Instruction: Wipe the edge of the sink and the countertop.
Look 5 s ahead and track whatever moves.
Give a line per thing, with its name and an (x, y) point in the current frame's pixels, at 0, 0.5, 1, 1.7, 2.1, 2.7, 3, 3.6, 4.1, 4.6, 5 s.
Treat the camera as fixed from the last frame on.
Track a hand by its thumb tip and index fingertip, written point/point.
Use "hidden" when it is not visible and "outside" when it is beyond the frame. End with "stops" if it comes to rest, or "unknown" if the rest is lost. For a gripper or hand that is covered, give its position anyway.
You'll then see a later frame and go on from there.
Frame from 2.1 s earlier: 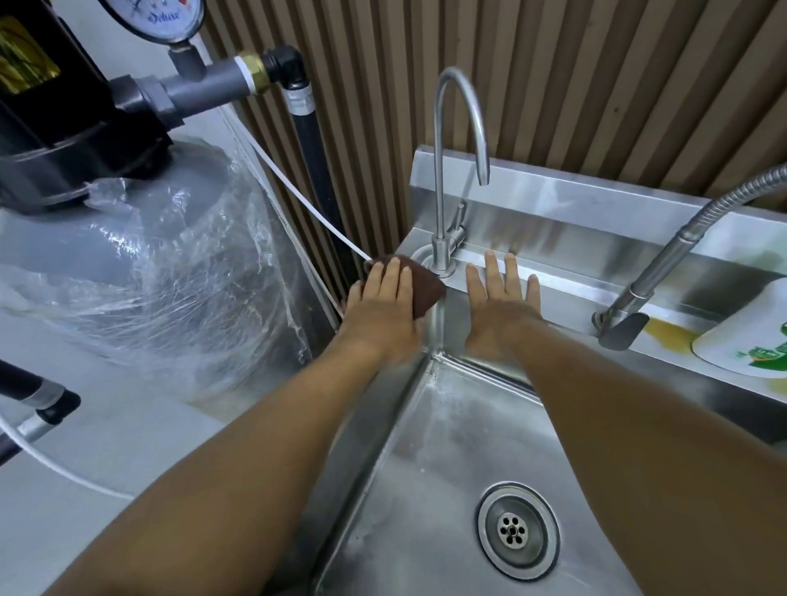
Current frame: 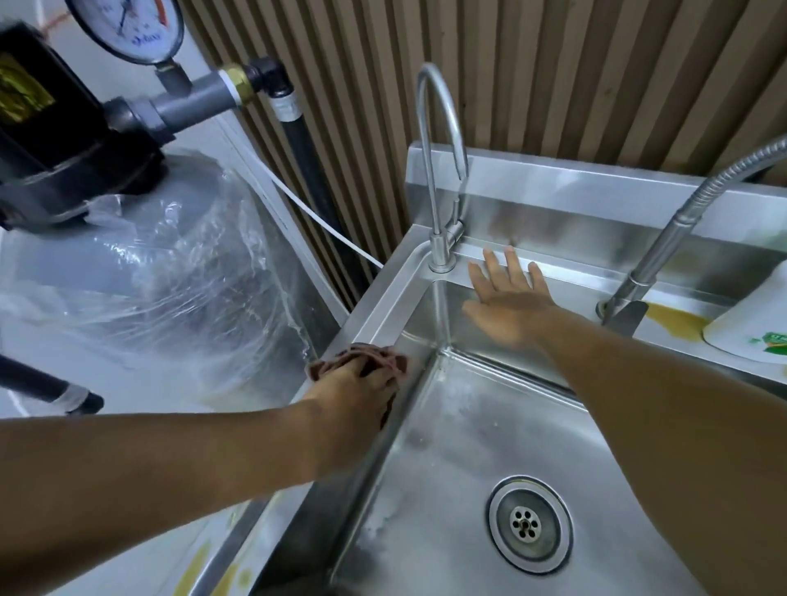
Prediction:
brown cleaning cloth: (363, 365) (318, 392) (334, 371) (340, 404) (301, 462) (244, 574) (324, 471) (339, 432) (241, 553) outside outside
left hand: (373, 409)/(398, 376) (371, 480)/(372, 427) (383, 454)/(391, 395) (337, 446)/(345, 372) (293, 512)/(306, 435) (225, 594)/(272, 498) (313, 500)/(340, 422) (341, 448)/(360, 383) outside/(234, 506) outside outside/(227, 551)
right hand: (470, 299)/(471, 262) (470, 296)/(473, 262) (430, 333)/(449, 300) (330, 385)/(326, 383) (282, 467)/(295, 450) (264, 492)/(241, 505) (354, 431)/(303, 434) (355, 402)/(312, 397) (164, 586)/(246, 513) outside outside/(220, 564)

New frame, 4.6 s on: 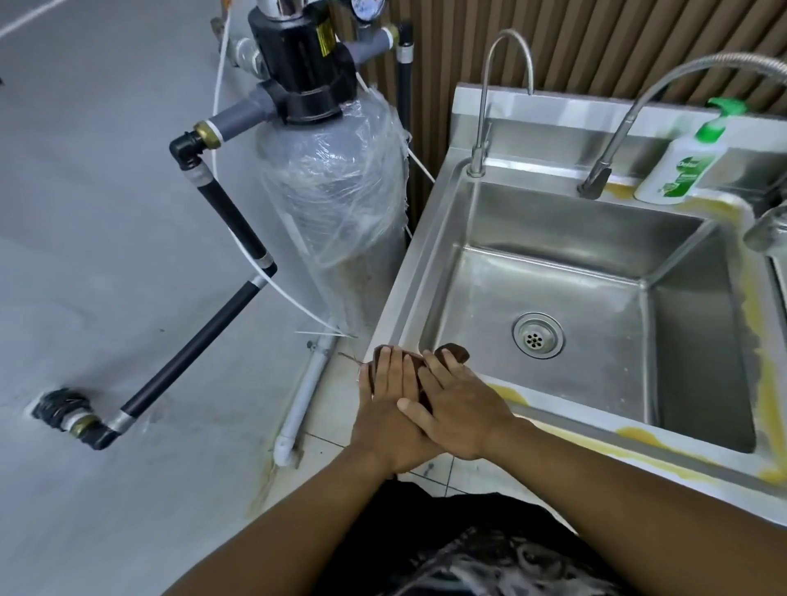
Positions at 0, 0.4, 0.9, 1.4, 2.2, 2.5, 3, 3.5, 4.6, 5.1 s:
brown cleaning cloth: (418, 364) (406, 340) (432, 362) (411, 345) (529, 394) (519, 398) (419, 355) (470, 380) (530, 400) (503, 379)
left hand: (458, 429)/(409, 351) (417, 402)/(401, 325) (470, 462)/(432, 348) (411, 425)/(393, 337) (547, 504)/(524, 377) (504, 432)/(509, 369) (401, 323)/(394, 297) (408, 325)/(396, 298) (441, 332)/(426, 301) (472, 338)/(464, 312)
right hand: (400, 399)/(417, 365) (362, 361)/(399, 331) (418, 405)/(433, 358) (354, 386)/(396, 340) (505, 436)/(523, 380) (510, 425)/(527, 378) (418, 355)/(434, 361) (476, 362)/(481, 385) (526, 424)/(531, 400) (484, 401)/(487, 381)

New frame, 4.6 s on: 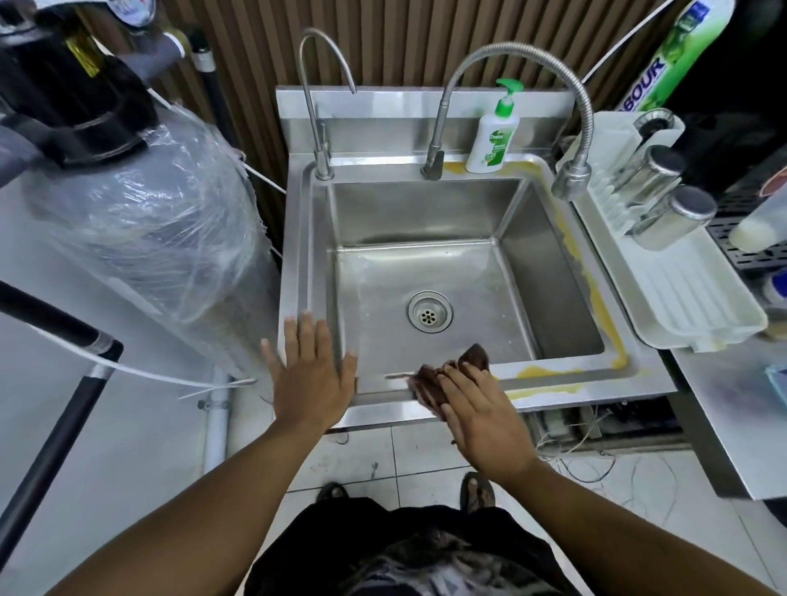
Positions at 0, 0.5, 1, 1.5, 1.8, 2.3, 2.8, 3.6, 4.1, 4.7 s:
brown cleaning cloth: (445, 379) (417, 370) (476, 363) (589, 364) (534, 370) (604, 364) (583, 365) (480, 365) (554, 372) (563, 365)
left hand: (346, 349)/(319, 321) (377, 344)/(360, 319) (384, 345)/(366, 320) (389, 348)/(366, 326) (394, 349)/(368, 324) (415, 346)/(384, 321) (415, 347)/(384, 321) (409, 349)/(389, 326) (500, 344)/(488, 324) (516, 346)/(497, 332)
right hand: (449, 403)/(446, 378) (407, 398)/(404, 377) (463, 390)/(467, 366) (549, 378)/(570, 367) (488, 373)/(522, 367) (560, 366)/(590, 368) (543, 362)/(570, 360) (452, 383)/(449, 359) (522, 383)/(524, 360) (536, 382)/(526, 362)

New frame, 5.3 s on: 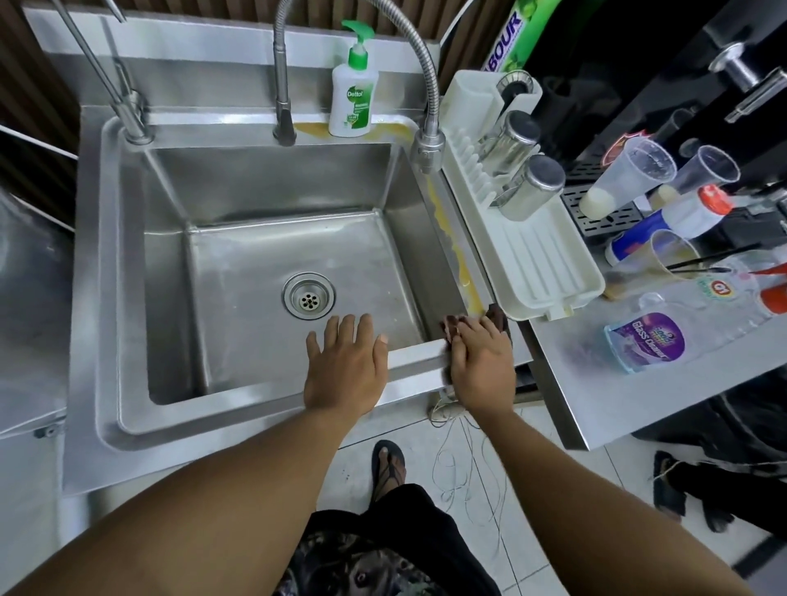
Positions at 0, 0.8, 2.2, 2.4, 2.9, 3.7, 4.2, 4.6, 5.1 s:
brown cleaning cloth: (477, 324) (419, 354) (430, 341) (430, 340) (421, 346) (455, 337) (394, 342) (391, 370) (238, 376)
left hand: (378, 338)/(364, 325) (379, 337)/(361, 325) (381, 333)/(362, 317) (380, 333)/(360, 317) (384, 332)/(362, 313) (383, 333)/(362, 314) (360, 318)/(349, 306) (221, 342)/(216, 320) (188, 346)/(189, 320)
right hand: (466, 337)/(456, 330) (423, 368)/(407, 356) (395, 370)/(390, 344) (421, 367)/(406, 344) (384, 384)/(373, 357) (449, 365)/(434, 345) (366, 358)/(367, 354) (343, 331)/(377, 362) (237, 407)/(240, 381)

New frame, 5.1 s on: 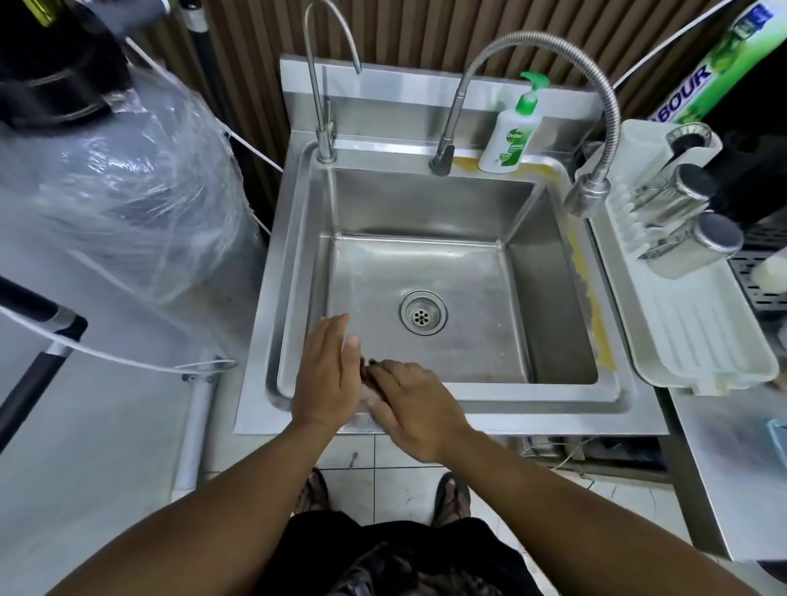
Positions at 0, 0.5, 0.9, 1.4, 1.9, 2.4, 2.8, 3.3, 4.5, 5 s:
brown cleaning cloth: (371, 371) (417, 371) (392, 376) (427, 386) (525, 388) (641, 382) (604, 355) (593, 340) (587, 316) (578, 255)
flexible metal faucet hose with spray head: (556, 43) (556, 43) (556, 43) (556, 43) (556, 43) (556, 43) (556, 43) (562, 62) (453, 63) (445, 68)
left hand: (350, 336)/(344, 314) (339, 369)/(367, 360) (341, 362)/(359, 368) (425, 434)/(418, 354) (489, 421)/(502, 376) (629, 450)/(638, 382) (548, 269)/(541, 247) (621, 193)/(598, 186) (457, 163)/(490, 201) (477, 97)/(433, 92)
right hand: (369, 398)/(369, 376) (391, 407)/(400, 368) (390, 403)/(397, 365) (432, 360)/(412, 359) (489, 402)/(497, 389) (625, 393)/(613, 381) (572, 373)/(589, 370) (593, 381)/(600, 350) (586, 357)/(588, 322) (555, 293)/(568, 257)

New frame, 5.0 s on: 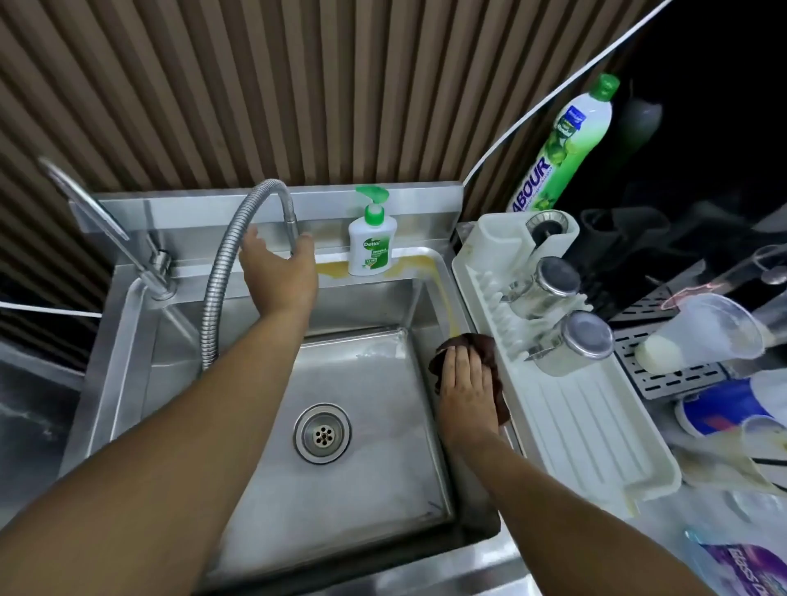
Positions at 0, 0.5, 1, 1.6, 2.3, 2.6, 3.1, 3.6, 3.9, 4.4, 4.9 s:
brown cleaning cloth: (467, 359) (461, 331) (483, 398) (440, 281) (451, 278) (454, 283) (494, 393) (460, 301) (483, 375) (486, 389) (439, 279)
flexible metal faucet hose with spray head: (243, 216) (230, 210) (216, 206) (210, 210) (204, 210) (200, 210) (199, 203) (200, 191) (231, 174) (232, 172) (198, 191)
left hand: (303, 231)/(256, 226) (297, 223)/(297, 228) (294, 222)/(293, 232) (297, 224)/(295, 234) (294, 224)/(294, 235) (297, 224)/(295, 237) (301, 236)/(296, 247) stops
right hand: (450, 408)/(459, 362) (445, 380)/(448, 344) (465, 436)/(468, 393) (417, 314)/(427, 282) (423, 294)/(430, 270) (425, 308)/(439, 271) (466, 431)/(475, 385) (425, 327)/(440, 285) (456, 425)/(459, 368) (458, 437)/(461, 378) (414, 316)/(419, 267)

